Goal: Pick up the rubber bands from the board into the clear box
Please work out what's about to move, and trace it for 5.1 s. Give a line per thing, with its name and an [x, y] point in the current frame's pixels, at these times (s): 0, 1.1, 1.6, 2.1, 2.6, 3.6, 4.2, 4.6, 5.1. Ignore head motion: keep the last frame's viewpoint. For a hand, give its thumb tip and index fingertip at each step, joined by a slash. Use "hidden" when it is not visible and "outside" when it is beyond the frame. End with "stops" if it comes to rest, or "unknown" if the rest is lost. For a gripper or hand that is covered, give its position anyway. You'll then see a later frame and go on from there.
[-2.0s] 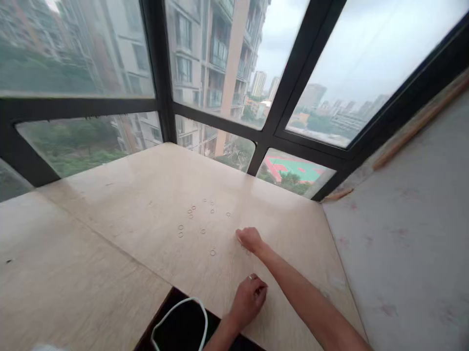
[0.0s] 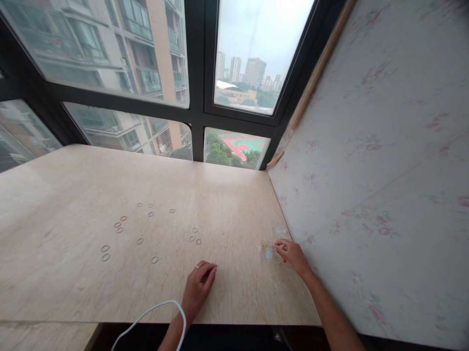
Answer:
orange-brown rubber band: [120, 230] hidden hidden [122, 237] [171, 227] [272, 244] hidden hidden hidden
left hand: [216, 269]/[219, 270] [115, 236]/[117, 232] [114, 232]/[118, 237] [118, 236]/[118, 238] [170, 225]/[169, 227] [271, 243]/[274, 244] [203, 262]/[208, 263] [192, 271]/[198, 270] [190, 274]/[195, 272]

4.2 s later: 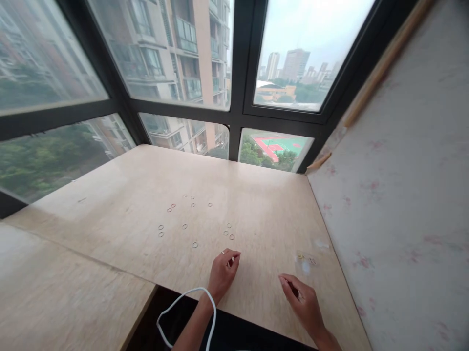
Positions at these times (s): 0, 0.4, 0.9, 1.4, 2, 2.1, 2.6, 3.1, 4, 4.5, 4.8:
pale orange rubber band: [185, 196] [185, 196] [185, 199] [185, 201] [189, 211] [198, 214] [279, 238] [330, 270] hidden hidden hidden
left hand: [237, 256]/[241, 258] [227, 262]/[232, 262] [225, 263]/[229, 264] [224, 263]/[228, 263] [223, 262]/[227, 263] [223, 262]/[227, 262] [226, 258]/[230, 257] [232, 256]/[232, 253] [236, 257]/[234, 253] [227, 240]/[228, 233] [231, 240]/[233, 236]
right hand: [283, 283]/[278, 282] [207, 212]/[207, 211] [183, 203]/[185, 199] [185, 208]/[186, 203] [188, 214]/[189, 214] [196, 215]/[198, 215] [278, 239]/[281, 238] [331, 269]/[333, 270] [325, 267]/[324, 264] stops

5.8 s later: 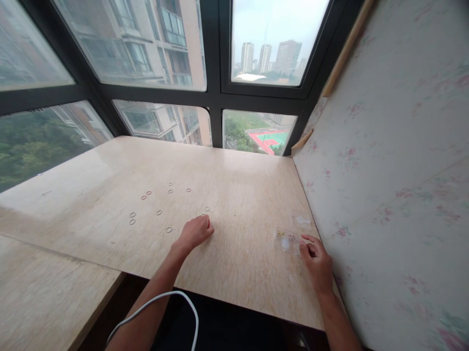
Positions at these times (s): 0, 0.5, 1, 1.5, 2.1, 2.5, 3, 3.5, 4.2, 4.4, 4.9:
black rubber band: [213, 227] [258, 228] [286, 238] hidden hidden hidden hidden hidden hidden hidden hidden
dark gray rubber band: [188, 190] [188, 190] [188, 190] [188, 190] [188, 190] [188, 190] [189, 192] [217, 201] [275, 221] [280, 238] [279, 240]
left hand: [209, 226]/[207, 229] [255, 229]/[255, 232] [281, 240]/[282, 243] [280, 237]/[281, 240] [234, 229]/[236, 234] [221, 244]/[226, 248] [218, 244]/[223, 247] [217, 241]/[222, 245] [219, 239]/[222, 241] stops
right hand: [301, 242]/[301, 238] [304, 243]/[302, 238] [306, 243]/[303, 238] [305, 243]/[301, 239] [305, 242]/[305, 239] [203, 208]/[204, 205] [185, 196]/[190, 193] unknown

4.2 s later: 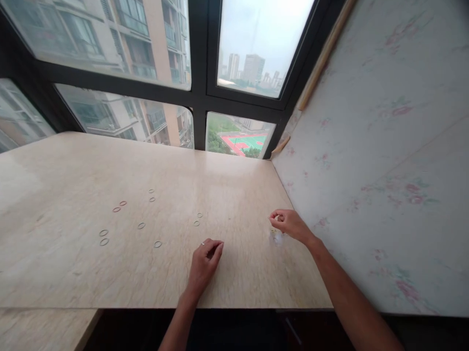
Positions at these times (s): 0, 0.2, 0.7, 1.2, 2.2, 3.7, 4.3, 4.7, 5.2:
dark gray rubber band: [270, 219] [276, 235] [274, 237] hidden hidden hidden hidden hidden hidden
red rubber band: [116, 209] [116, 209] [116, 209] [116, 209] [116, 209] [135, 213] [247, 217] [276, 235] hidden
left hand: [221, 245]/[224, 247] [222, 245]/[224, 247] [222, 245]/[223, 246] [221, 245]/[223, 248] [104, 211]/[109, 206] [135, 213]/[133, 218] [248, 216]/[245, 219] [273, 235]/[276, 236] [260, 232]/[264, 231]
right hand: [269, 220]/[270, 224] [278, 232]/[279, 237] [278, 234]/[277, 241] [272, 251]/[270, 254] unknown

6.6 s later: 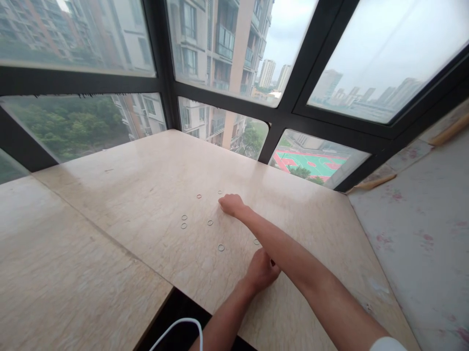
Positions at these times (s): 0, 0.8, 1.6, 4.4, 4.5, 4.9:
dark rubber band: [220, 202] [271, 224] [372, 312] hidden hidden hidden
red rubber band: [199, 196] [199, 196] [199, 196] [208, 203] [218, 201] [289, 228]
left hand: [279, 264]/[276, 267] [279, 257]/[285, 258] [283, 255]/[284, 256] [212, 204]/[207, 207] [223, 201]/[218, 206] [293, 231]/[289, 229]
right hand: [223, 205]/[222, 207] [275, 225]/[273, 227] [381, 314]/[375, 315] unknown

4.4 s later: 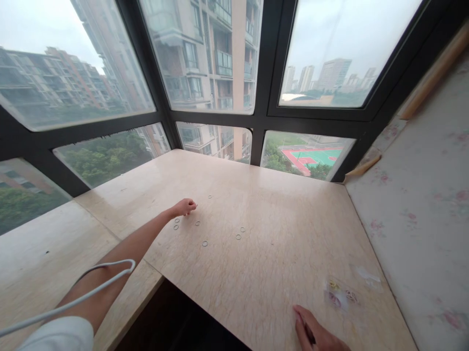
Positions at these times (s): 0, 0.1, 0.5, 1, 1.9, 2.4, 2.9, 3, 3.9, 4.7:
red rubber band: [196, 207] [203, 204] [254, 219] [343, 284] hidden hidden hidden hidden hidden hidden
green rubber band: [243, 229] [243, 229] [243, 229] [243, 229] [243, 229] [243, 229] [243, 229] [244, 230] [308, 264] hidden
left hand: [198, 207]/[194, 210] [205, 203]/[202, 208] [252, 220]/[251, 219] [339, 281]/[343, 286] [274, 262]/[274, 262] [256, 263]/[262, 264] [251, 265]/[260, 264] [252, 264]/[260, 263] [254, 258]/[259, 259] [257, 258]/[259, 259]

